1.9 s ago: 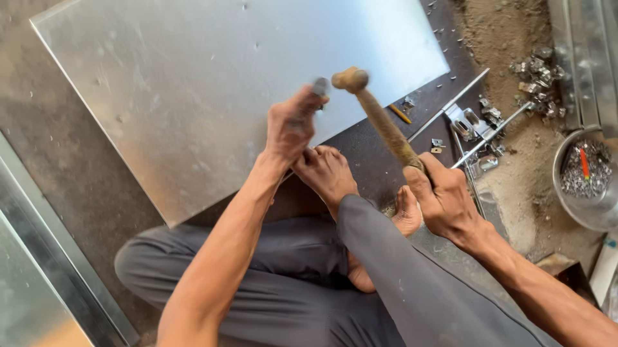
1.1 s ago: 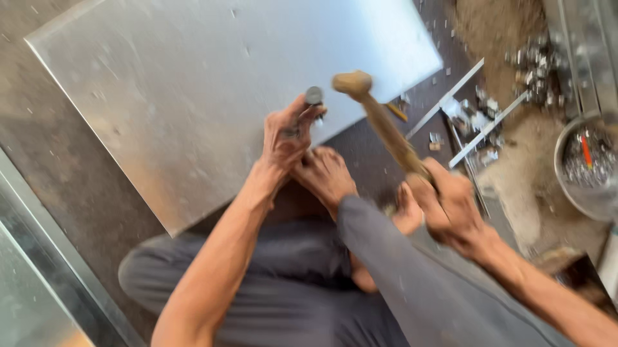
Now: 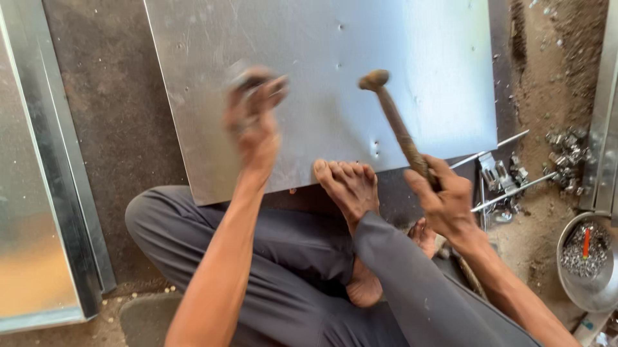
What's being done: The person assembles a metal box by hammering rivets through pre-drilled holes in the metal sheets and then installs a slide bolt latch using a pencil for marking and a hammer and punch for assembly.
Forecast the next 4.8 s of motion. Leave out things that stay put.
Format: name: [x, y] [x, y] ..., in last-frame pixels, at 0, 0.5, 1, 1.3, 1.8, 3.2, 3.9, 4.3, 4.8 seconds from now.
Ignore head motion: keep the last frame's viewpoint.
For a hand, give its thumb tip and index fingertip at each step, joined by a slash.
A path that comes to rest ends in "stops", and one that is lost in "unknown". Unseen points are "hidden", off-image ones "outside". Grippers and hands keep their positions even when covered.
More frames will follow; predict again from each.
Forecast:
wooden-handled hammer: [401, 130] [388, 137] [408, 121] [407, 121] [420, 128] [435, 213] stops
steel punch: [251, 94] [324, 82] [329, 84] [314, 73] [351, 83] hidden hidden hidden hidden
slide bolt rod with hasp: hidden hidden hidden hidden hidden [319, 201] [317, 190] [304, 193] [319, 187]
small metal bolt guide bracket: hidden hidden hidden hidden hidden hidden [262, 207] [243, 214] [329, 184]
left hand: [264, 89]/[264, 79] [332, 85]/[335, 75] [332, 89]/[335, 72] [333, 82]/[336, 73] [357, 88]/[356, 77] [302, 202]/[291, 177] [256, 202]/[261, 184] [232, 215]/[233, 185] [327, 193]/[327, 180]
right hand: [413, 174]/[418, 159] [403, 176]/[407, 160] [423, 170]/[422, 160] [418, 165]/[419, 153] [445, 165]/[445, 149] [480, 152]/[482, 141] [476, 142]/[480, 136] [476, 136]/[477, 134] [463, 142]/[468, 144]

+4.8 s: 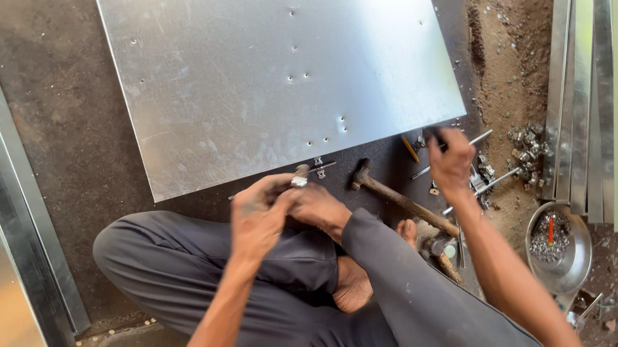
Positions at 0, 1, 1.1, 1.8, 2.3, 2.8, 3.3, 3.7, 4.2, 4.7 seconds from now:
sheet metal door panel: [282, 66] [282, 66] [282, 66] [282, 66] [274, 48] outside outside outside outside [242, 7]
small metal bolt guide bracket: [299, 181] [331, 174] [336, 177] [316, 147] [316, 128] hidden hidden hidden hidden hidden
rectangular steel anvil block: hidden hidden hidden hidden hidden [302, 148] [298, 105] [296, 81] [293, 57] hidden
left hand: [297, 190]/[297, 178] [329, 185]/[327, 170] [330, 189]/[329, 174] [306, 145]/[304, 139] [264, 165]/[264, 168] [444, 145]/[452, 127] [265, 118]/[268, 113] [271, 73]/[281, 76] [253, 18]/[252, 30] [298, 113]/[295, 118]
right hand: [425, 134]/[430, 135] [352, 170]/[348, 160] [345, 172]/[342, 163] [328, 141]/[327, 134] [318, 161]/[312, 130] outside [318, 72]/[318, 84] [334, 78]/[311, 78] [281, 90]/[307, 54] [375, 77]/[377, 78]

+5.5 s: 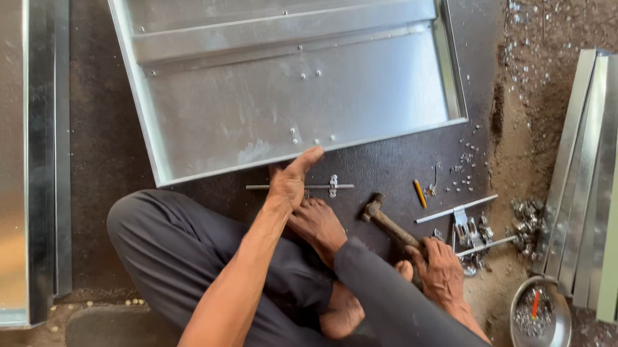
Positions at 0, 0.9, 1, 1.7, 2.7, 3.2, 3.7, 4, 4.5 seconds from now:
sheet metal door panel: [290, 63] [294, 76] [295, 72] [298, 67] [318, 69] [327, 70] [332, 72] [334, 67] [332, 72]
wooden-handled hammer: [401, 234] [388, 181] [367, 169] [439, 172] [439, 96] [399, 178] [527, 234] [530, 237] [439, 228]
left hand: [317, 160]/[313, 151] [319, 157]/[311, 144] [321, 158]/[318, 147] [320, 156]/[311, 142] [337, 148]/[329, 144] [330, 156]/[313, 137] [328, 155]/[324, 142] [335, 156]/[324, 141] [374, 169]/[372, 177]
right hand: [410, 256]/[424, 246] [393, 213]/[391, 220] [387, 205]/[388, 215] [403, 212]/[402, 225] [393, 141]/[412, 145] [399, 210]/[395, 221] [443, 233]/[424, 227] [449, 219]/[442, 226] [425, 253]/[433, 254]

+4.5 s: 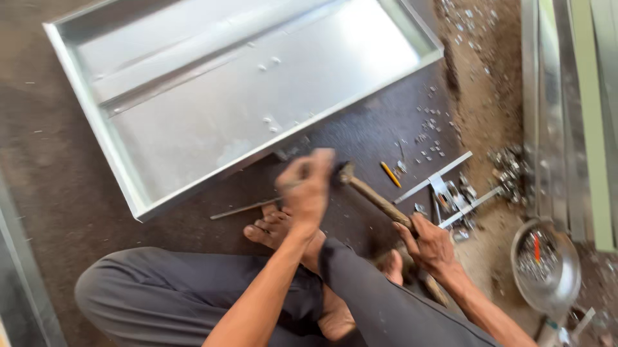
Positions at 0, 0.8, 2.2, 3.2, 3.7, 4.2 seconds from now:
sheet metal door panel: [241, 77] [241, 77] [241, 77] [279, 64] [270, 32] outside
small metal latch staple: hidden [408, 162] [371, 180] [307, 139] outside [184, 11]
left hand: [319, 160]/[323, 168] [404, 166]/[408, 159] [365, 186]/[367, 180] [256, 119]/[268, 95] unknown
right hand: [399, 226]/[408, 225] [444, 158]/[448, 153] [376, 183]/[377, 177] [316, 154]/[314, 141] outside [212, 36]/[222, 2]

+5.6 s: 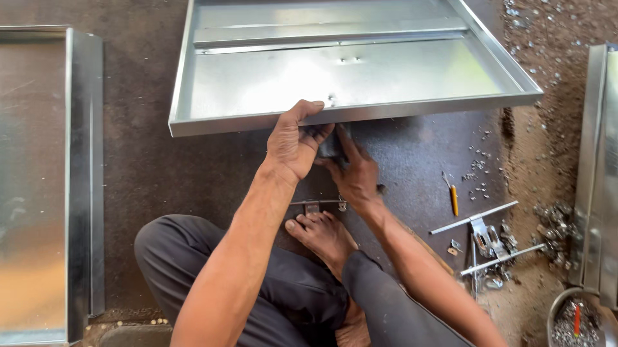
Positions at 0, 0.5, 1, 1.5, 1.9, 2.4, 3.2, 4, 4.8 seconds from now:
sheet metal door panel: [338, 58] [323, 94] [342, 96] [341, 95] [345, 99] [346, 95] [355, 93] [351, 100] [337, 89]
wooden-handled hammer: [415, 238] [415, 238] [394, 222] [361, 185] [356, 183] [495, 214] hidden hidden [387, 198]
rectangular steel anvil block: [330, 145] hidden hidden hidden hidden hidden hidden [325, 178] [325, 178]
left hand: [314, 106]/[315, 103] [329, 180]/[328, 171] [326, 180]/[331, 174] [323, 180]/[328, 176] [325, 183]/[326, 176] [321, 181]/[318, 174] [332, 144]/[340, 146] [308, 197]/[311, 201] [253, 151]/[239, 147]
right hand: [326, 161]/[343, 126] [398, 165]/[400, 163] [418, 252]/[430, 238] [388, 223]/[387, 231] [387, 213]/[391, 225] [412, 228]/[416, 241] [343, 164]/[348, 158] [348, 179]/[350, 160] [405, 233]/[401, 232]

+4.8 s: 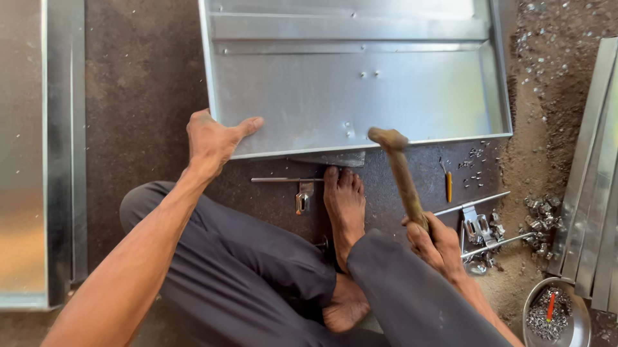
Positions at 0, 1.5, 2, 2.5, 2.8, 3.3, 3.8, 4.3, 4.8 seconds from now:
sheet metal door panel: [355, 63] [372, 58] outside outside [393, 23] outside outside [393, 107] [393, 107]
wooden-handled hammer: [406, 188] [425, 207] [429, 216] [429, 216] [429, 216] [429, 216] hidden hidden hidden
slide bolt rod with hasp: [303, 180] [303, 180] [303, 180] [303, 180] [303, 180] [303, 177] [253, 171] [279, 129] [315, 73]
small metal bolt guide bracket: hidden hidden hidden hidden outside outside outside [340, 98] [340, 98]
small metal latch staple: hidden hidden hidden hidden outside outside outside [331, 70] [331, 70]
left hand: [259, 124]/[243, 119] [298, 171]/[302, 102] [331, 78]/[347, 19] [300, 45]/[310, 43] [250, 81]/[256, 64] [326, 183]/[342, 170] [281, 163]/[288, 153] [268, 133]/[261, 127] [282, 94]/[283, 88]
right hand: [412, 223]/[407, 222] [430, 236]/[442, 245] [345, 214]/[343, 203] [316, 208]/[294, 185] [437, 136]/[423, 134] [471, 109]/[449, 110] [440, 135]/[433, 126] [529, 169]/[517, 178] [514, 143]/[519, 145]

